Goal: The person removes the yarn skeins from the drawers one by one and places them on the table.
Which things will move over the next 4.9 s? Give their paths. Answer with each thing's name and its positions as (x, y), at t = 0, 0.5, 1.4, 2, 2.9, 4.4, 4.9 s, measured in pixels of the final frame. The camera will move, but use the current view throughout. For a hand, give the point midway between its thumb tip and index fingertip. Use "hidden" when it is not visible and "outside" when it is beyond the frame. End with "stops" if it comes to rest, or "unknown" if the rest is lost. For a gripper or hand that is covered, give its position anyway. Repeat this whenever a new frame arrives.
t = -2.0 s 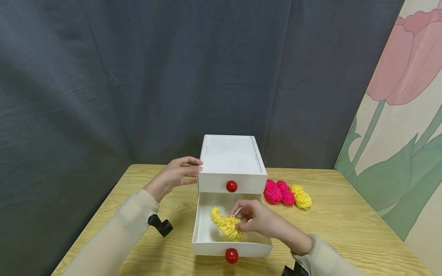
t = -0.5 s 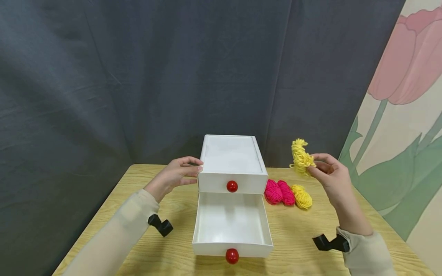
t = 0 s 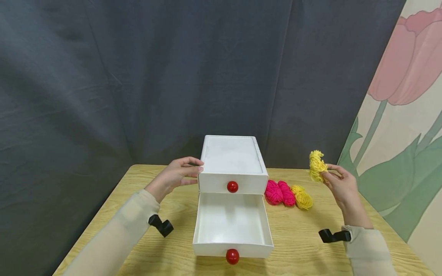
loose yellow yarn skein: (317, 166) (320, 182) (316, 198) stops
right hand: (326, 168) (327, 184) (326, 200) (325, 199) (326, 196) (320, 176) unknown

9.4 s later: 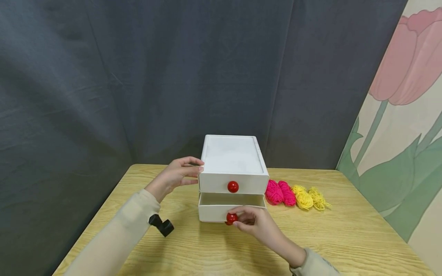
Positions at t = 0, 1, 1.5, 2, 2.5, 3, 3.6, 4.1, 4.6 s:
right hand: (236, 220) (236, 207) (236, 206) (236, 206) (238, 208) (242, 220) (240, 222) (236, 222) (234, 222)

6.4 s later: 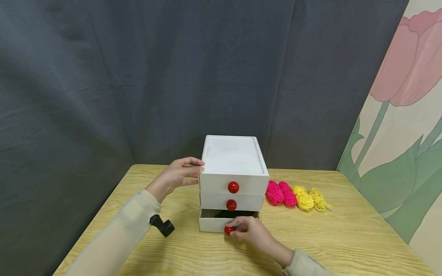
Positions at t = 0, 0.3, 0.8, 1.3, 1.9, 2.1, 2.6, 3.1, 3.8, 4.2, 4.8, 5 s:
white drawer with red knob: (229, 222) (229, 224) (229, 228) (229, 229) (229, 230) (229, 232) (229, 236) (230, 239) (230, 243) stops
right hand: (232, 231) (233, 236) (233, 244) (233, 247) (232, 251) (232, 253) (233, 262) (233, 267) outside stops

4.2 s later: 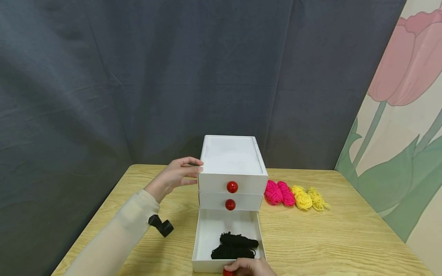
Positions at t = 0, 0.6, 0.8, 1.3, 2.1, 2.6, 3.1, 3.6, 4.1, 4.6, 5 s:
right hand: outside outside outside outside (250, 223) (244, 221) (238, 224) (236, 226) (236, 233) (236, 238) (236, 240)

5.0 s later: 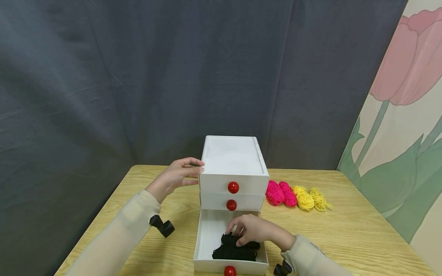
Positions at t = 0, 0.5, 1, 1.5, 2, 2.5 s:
black yarn skein: (240, 242) (238, 241) (236, 236) (237, 227) (248, 222) hidden
right hand: (237, 240) (237, 239) (237, 232) (243, 222) (257, 218) unknown

